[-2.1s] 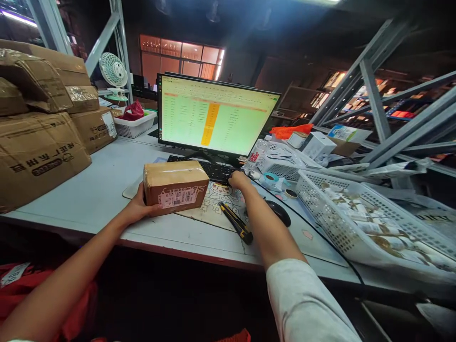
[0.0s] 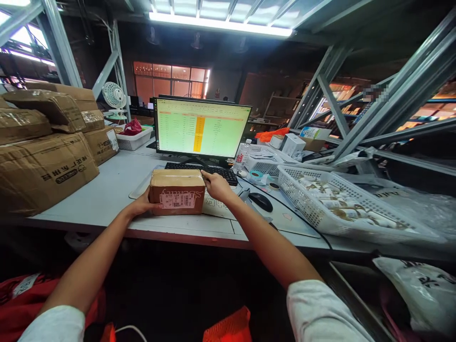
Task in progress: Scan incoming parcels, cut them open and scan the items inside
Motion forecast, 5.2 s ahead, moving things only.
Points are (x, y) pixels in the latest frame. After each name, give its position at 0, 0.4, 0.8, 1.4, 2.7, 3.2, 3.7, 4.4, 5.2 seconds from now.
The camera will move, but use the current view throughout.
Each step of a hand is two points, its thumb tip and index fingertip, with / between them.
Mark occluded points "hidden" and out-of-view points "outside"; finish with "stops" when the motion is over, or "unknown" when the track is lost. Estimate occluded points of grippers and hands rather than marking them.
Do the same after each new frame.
small taped cardboard parcel: (177, 191) (175, 188) (168, 182) (159, 191) (173, 193) (171, 184) (171, 186) (169, 185) (167, 189)
black and yellow utility knife: (206, 178) (206, 190) (213, 210) (182, 197) hidden (198, 177) stops
left hand: (163, 205)/(162, 184) (166, 200)/(160, 181) (159, 194)/(165, 167) (159, 202)/(166, 177) (156, 203)/(149, 181) (174, 189)/(171, 174) (173, 183)/(170, 181) (175, 182)/(172, 176) (164, 181)/(172, 174)
right hand: (205, 180)/(201, 171) (202, 191)/(197, 180) (212, 193)/(206, 175) (188, 193)/(185, 178) (203, 178)/(195, 179) (205, 186)/(198, 178) (179, 169)/(178, 164) (167, 155)/(177, 165) (166, 157)/(174, 168)

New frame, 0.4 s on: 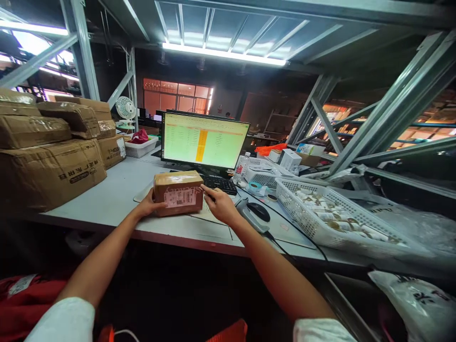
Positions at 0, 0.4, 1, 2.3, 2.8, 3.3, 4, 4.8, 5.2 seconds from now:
small taped cardboard parcel: (178, 193) (172, 185) (164, 194) (175, 197) (174, 188) (175, 190) (172, 189) (171, 193) (170, 193)
black and yellow utility knife: (207, 193) (212, 210) (186, 196) hidden (200, 181) (202, 177) stops
left hand: (169, 203)/(164, 186) (164, 196)/(170, 172) (163, 204)/(171, 181) (160, 205)/(154, 185) (177, 192)/(175, 179) (176, 188)/(174, 185) (179, 187)/(176, 181) (169, 185)/(176, 179) (169, 190)/(176, 180)
right hand: (203, 196)/(199, 186) (212, 197)/(208, 181) (190, 197)/(188, 183) (205, 184)/(196, 185) (205, 192)/(200, 185) (183, 175)/(181, 171) (172, 162)/(181, 172) (171, 163)/(177, 174) (174, 160)/(178, 167)

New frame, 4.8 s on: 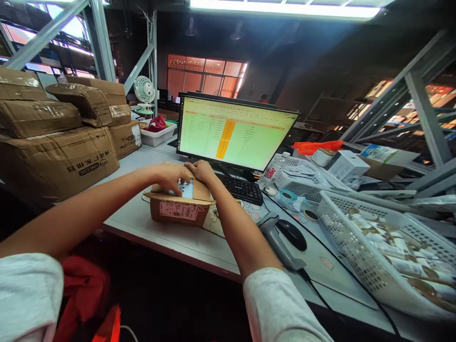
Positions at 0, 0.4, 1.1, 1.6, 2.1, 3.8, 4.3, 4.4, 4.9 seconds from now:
gray handheld barcode scanner: (281, 243) (281, 243) (281, 243) (281, 243) (281, 243) (281, 243) (281, 243) (281, 243) (268, 225)
left hand: (178, 193)/(188, 185) (178, 200)/(188, 186) (162, 196)/(162, 184) (165, 188)/(169, 184) (163, 200)/(177, 186) unknown
right hand: (184, 163)/(191, 175) (188, 160)/(192, 168) (218, 181)/(218, 185) (216, 197)/(212, 194) (214, 204)/(213, 203) unknown

